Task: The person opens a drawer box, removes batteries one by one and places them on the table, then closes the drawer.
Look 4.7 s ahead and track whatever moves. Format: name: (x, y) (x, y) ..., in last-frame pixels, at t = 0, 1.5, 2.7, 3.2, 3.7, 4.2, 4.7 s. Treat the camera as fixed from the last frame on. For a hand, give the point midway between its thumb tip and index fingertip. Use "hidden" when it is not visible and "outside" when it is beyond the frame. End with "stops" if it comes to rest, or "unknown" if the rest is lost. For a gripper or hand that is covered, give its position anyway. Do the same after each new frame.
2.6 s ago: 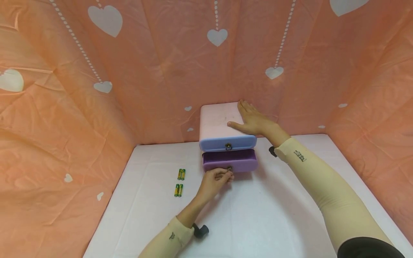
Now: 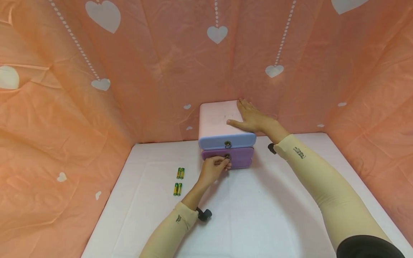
left hand: (227, 161) (221, 168) (224, 171) stops

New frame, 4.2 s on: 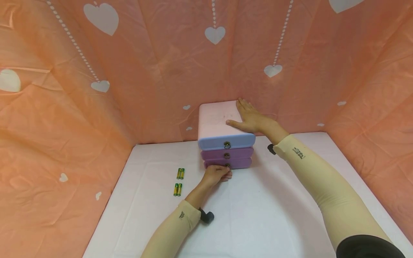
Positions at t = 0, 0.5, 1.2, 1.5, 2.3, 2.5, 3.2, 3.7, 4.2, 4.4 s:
purple drawer: (229, 163) (229, 164) (229, 164) (229, 164) (229, 165) (229, 165) (228, 167) (228, 169) (229, 172) (229, 173)
left hand: (228, 171) (227, 170) (226, 172) (226, 172) (226, 173) (226, 174) (227, 177) (227, 181) (227, 186) (227, 188)

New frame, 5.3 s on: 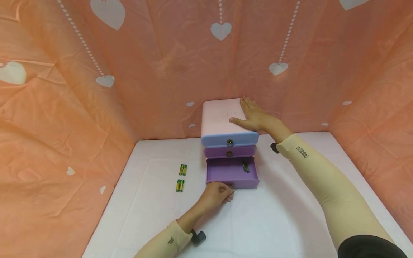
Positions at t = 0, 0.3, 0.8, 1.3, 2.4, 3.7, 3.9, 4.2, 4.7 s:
left hand: (230, 194) (231, 196) (231, 200) (230, 204) (232, 211) (235, 196) (235, 188) (237, 182) (240, 177)

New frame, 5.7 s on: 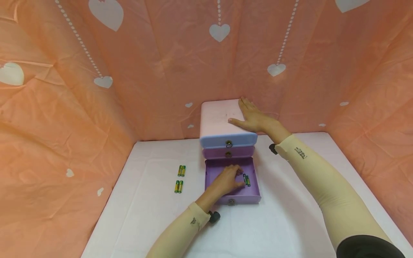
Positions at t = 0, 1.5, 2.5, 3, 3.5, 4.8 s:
green and yellow battery: (245, 179) (245, 179) (239, 179) (232, 178) (220, 178) (188, 190)
left hand: (241, 180) (242, 180) (237, 179) (229, 179) (217, 179) (185, 191)

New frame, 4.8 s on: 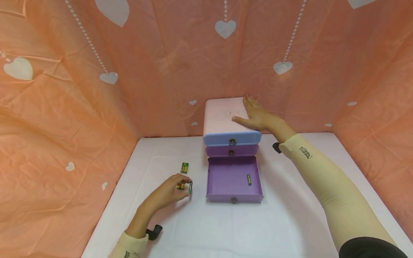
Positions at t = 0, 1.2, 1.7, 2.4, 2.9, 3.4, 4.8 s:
green and yellow battery: (190, 188) (180, 200) stops
left hand: (188, 189) (177, 201) (178, 203) (178, 203) (178, 198) (190, 187) (232, 179)

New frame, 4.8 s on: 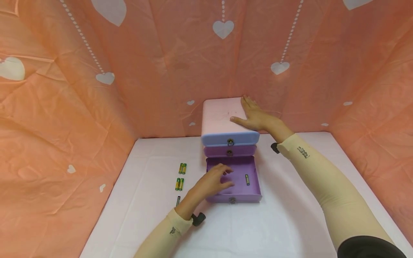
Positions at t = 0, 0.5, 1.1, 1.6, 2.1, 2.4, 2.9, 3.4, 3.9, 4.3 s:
green and yellow battery: (247, 179) (247, 179) (247, 179) (247, 179) (247, 179) (247, 179) (244, 180) (238, 177) (231, 176) (224, 176)
left hand: (231, 179) (238, 179) (244, 180) (245, 181) (245, 181) (245, 181) (242, 182) (236, 180) (229, 178) (222, 179)

